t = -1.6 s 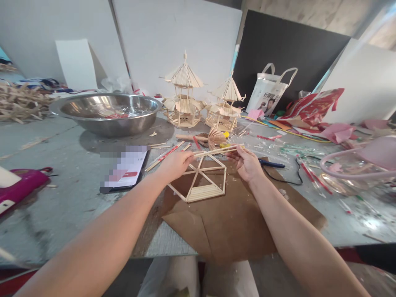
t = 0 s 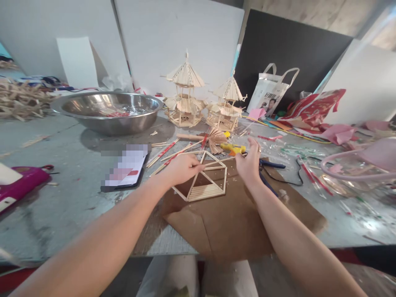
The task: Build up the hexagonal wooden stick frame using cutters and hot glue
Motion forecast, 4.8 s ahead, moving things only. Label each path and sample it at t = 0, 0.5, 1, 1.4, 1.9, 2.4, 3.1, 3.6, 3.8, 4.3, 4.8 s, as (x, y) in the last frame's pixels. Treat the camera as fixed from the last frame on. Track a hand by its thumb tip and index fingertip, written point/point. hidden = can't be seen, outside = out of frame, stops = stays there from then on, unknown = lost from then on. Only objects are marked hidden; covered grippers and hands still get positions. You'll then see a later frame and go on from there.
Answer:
long thin wooden stick: (222, 160) (229, 171) (227, 173) (226, 171) (225, 174) (227, 175) (227, 177) (224, 178) (224, 177) stops
left hand: (206, 167)/(195, 175) (204, 166)/(195, 177) (200, 185)/(201, 186) (200, 167)/(196, 173) (202, 182)/(199, 185) (201, 176)/(198, 181) (193, 148)/(191, 153) (201, 166)/(199, 168) (202, 175)/(201, 176) (200, 180)/(204, 178) (195, 179)/(204, 181)
right hand: (238, 151)/(241, 139) (215, 171)/(214, 174) (215, 173)/(216, 176) (215, 170)/(216, 173) (211, 175)/(213, 177) (216, 168)/(218, 173) (209, 178)/(209, 178) (212, 177)/(210, 179) (211, 177)/(209, 179) (212, 176)/(211, 178) (213, 178)/(212, 180)

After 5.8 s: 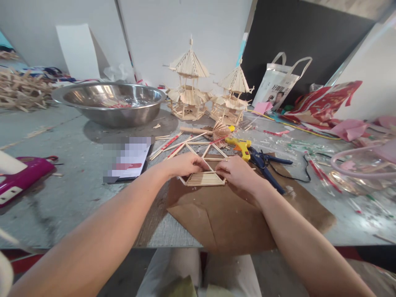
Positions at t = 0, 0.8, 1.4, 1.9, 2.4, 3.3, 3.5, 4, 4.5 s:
long thin wooden stick: (225, 172) (225, 172) (225, 172) (225, 172) (226, 172) (229, 169) (229, 169) (227, 146) (217, 137)
left hand: (200, 173)/(209, 172) (201, 173)/(208, 173) (198, 173)/(206, 175) (197, 173)/(207, 176) (197, 172)/(206, 176) (213, 165)/(213, 166) (212, 165)/(210, 169) (205, 154)/(203, 160) (200, 148)/(199, 155)
right hand: (216, 172)/(217, 174) (216, 172)/(216, 174) (215, 172)/(216, 175) (215, 172)/(216, 174) (216, 172)/(216, 175) (217, 165)/(217, 167) (217, 164)/(217, 166) (248, 139)/(245, 138) (260, 154)/(261, 158)

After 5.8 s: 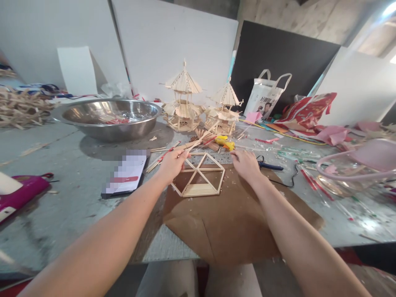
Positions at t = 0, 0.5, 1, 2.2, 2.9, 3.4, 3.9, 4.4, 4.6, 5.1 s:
long thin wooden stick: (199, 140) (200, 144) (202, 144) (200, 140) (204, 135) (216, 143) (207, 137) (222, 141) stops
blue-handled cutters: (259, 164) (259, 164) (259, 164) (257, 161) (228, 136) (233, 142) (253, 146) (219, 161) (216, 165) (216, 165)
left hand: (188, 153)/(190, 159) (189, 156)/(191, 162) (190, 157)/(192, 163) (191, 155)/(192, 162) (198, 154)/(198, 160) (207, 159)/(207, 167) (198, 154)/(199, 161) (204, 160)/(203, 168) (205, 163)/(200, 173) (205, 162)/(199, 176)
right hand: (233, 156)/(229, 155) (211, 156)/(199, 147) (206, 150)/(200, 145) (263, 169)/(268, 171) (233, 152)/(241, 158) (232, 169)/(226, 151) (239, 157)/(241, 149) (226, 176)/(222, 157) (224, 180)/(220, 159) (224, 180)/(220, 161)

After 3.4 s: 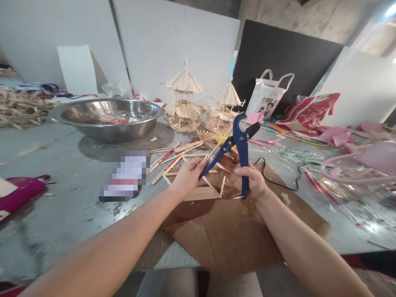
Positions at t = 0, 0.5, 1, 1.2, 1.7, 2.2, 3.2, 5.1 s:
long thin wooden stick: (218, 144) (208, 138) (224, 143) stops
blue-handled cutters: (236, 144) (257, 147) (221, 162) (218, 167) stops
left hand: (209, 161)/(209, 169) (200, 156)/(200, 163) (206, 162)/(205, 170) (207, 164)/(202, 175) (207, 164)/(200, 178) (208, 162)/(201, 177) (209, 163)/(201, 175) (209, 164)/(208, 173)
right hand: (235, 171)/(229, 152) (242, 159)/(243, 151) (228, 178)/(224, 158) (227, 182)/(222, 160) (226, 182)/(222, 162) (226, 183)/(222, 163) (225, 181)/(223, 170) (224, 181)/(223, 170)

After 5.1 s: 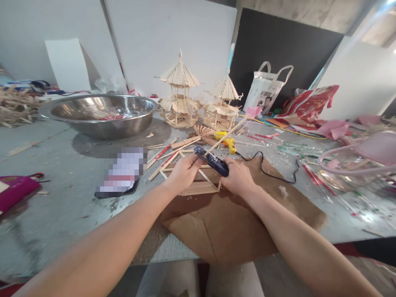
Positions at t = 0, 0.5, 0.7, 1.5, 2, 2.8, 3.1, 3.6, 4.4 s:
right hand: (222, 176)/(221, 165) (223, 176)/(218, 161) (223, 177)/(218, 160) (222, 175)/(221, 164) (222, 177)/(218, 160) (222, 175)/(220, 165) (222, 174)/(219, 159) stops

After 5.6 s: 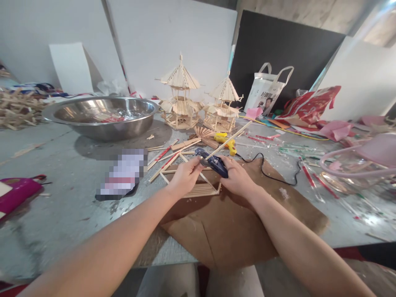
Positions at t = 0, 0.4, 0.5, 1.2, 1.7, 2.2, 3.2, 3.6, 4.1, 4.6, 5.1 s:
long thin wooden stick: (225, 143) (228, 144) (228, 144) (227, 145) (223, 142) (226, 142) (219, 136) (221, 143) (225, 154) (224, 160) (225, 165)
blue-handled cutters: (215, 163) (215, 164) (215, 165) (214, 165) (216, 163) (213, 165) (235, 153) (253, 153) (259, 160) stops
left hand: (205, 165)/(207, 169) (204, 165)/(204, 170) (204, 164)/(204, 170) (203, 165)/(204, 168) (207, 162)/(207, 170) (200, 163)/(200, 168) (203, 158)/(203, 165) (203, 162)/(203, 168) (204, 165)/(204, 172) (206, 166)/(203, 175) (207, 171)/(203, 177)
right hand: (223, 178)/(216, 158) (224, 180)/(216, 157) (224, 180)/(216, 157) (225, 180)/(215, 157) (226, 178)/(216, 156) (221, 180)/(214, 155) (234, 164)/(237, 144) (246, 158)/(261, 151) (251, 158)/(266, 154) (214, 167)/(209, 158) (211, 170)/(212, 170)

